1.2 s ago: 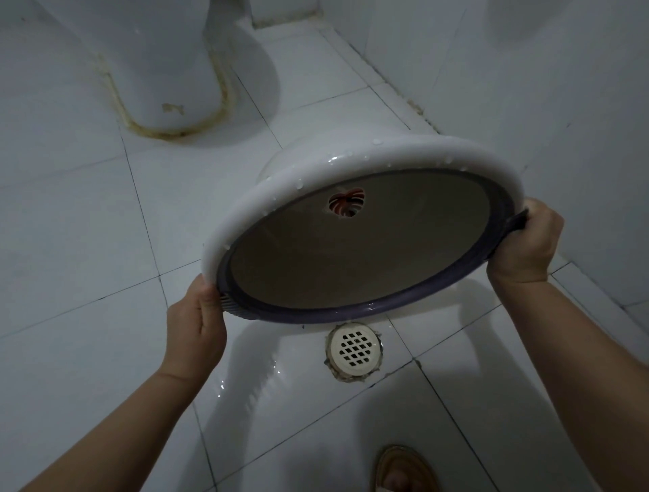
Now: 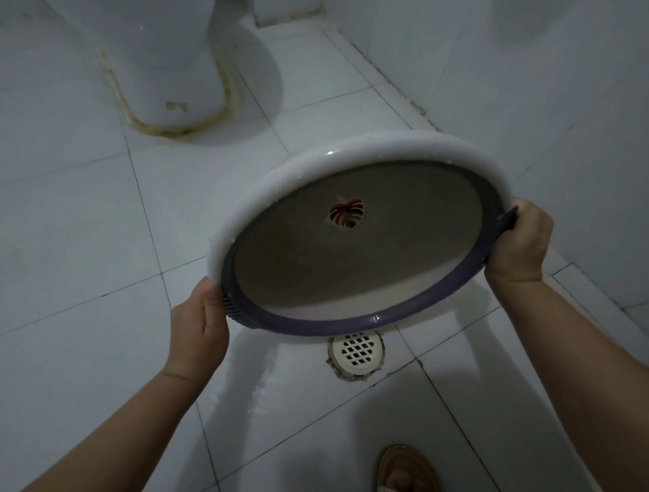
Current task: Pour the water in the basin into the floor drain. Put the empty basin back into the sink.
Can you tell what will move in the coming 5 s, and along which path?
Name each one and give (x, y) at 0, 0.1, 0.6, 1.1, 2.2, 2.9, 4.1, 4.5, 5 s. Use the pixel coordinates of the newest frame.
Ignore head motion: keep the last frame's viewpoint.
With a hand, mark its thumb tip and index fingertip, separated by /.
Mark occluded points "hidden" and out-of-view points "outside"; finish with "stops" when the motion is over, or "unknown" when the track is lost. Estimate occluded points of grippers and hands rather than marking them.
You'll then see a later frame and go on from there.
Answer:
white plastic basin with purple rim: (359, 233) (355, 238) (331, 247) (311, 189) hidden hidden hidden hidden hidden
left hand: (209, 282)/(228, 294) (209, 278)/(224, 297) (192, 218)/(216, 254) (166, 121)/(194, 160) unknown
right hand: (497, 213)/(484, 227) (495, 217)/(476, 225) (443, 185)/(435, 196) (426, 134)/(427, 147) unknown

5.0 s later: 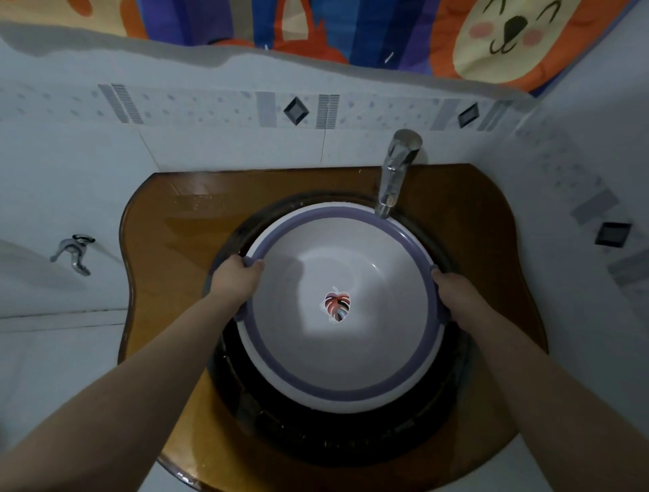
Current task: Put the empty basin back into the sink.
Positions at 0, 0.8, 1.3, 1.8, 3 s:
left hand: (258, 261)/(251, 270) (251, 295)/(242, 284) (246, 285)/(233, 259) (247, 306)/(235, 286) (247, 281)/(237, 300)
right hand: (432, 267)/(424, 288) (424, 290)/(433, 275) (420, 299)/(430, 278) (421, 283)/(428, 261) (435, 274)/(442, 280)

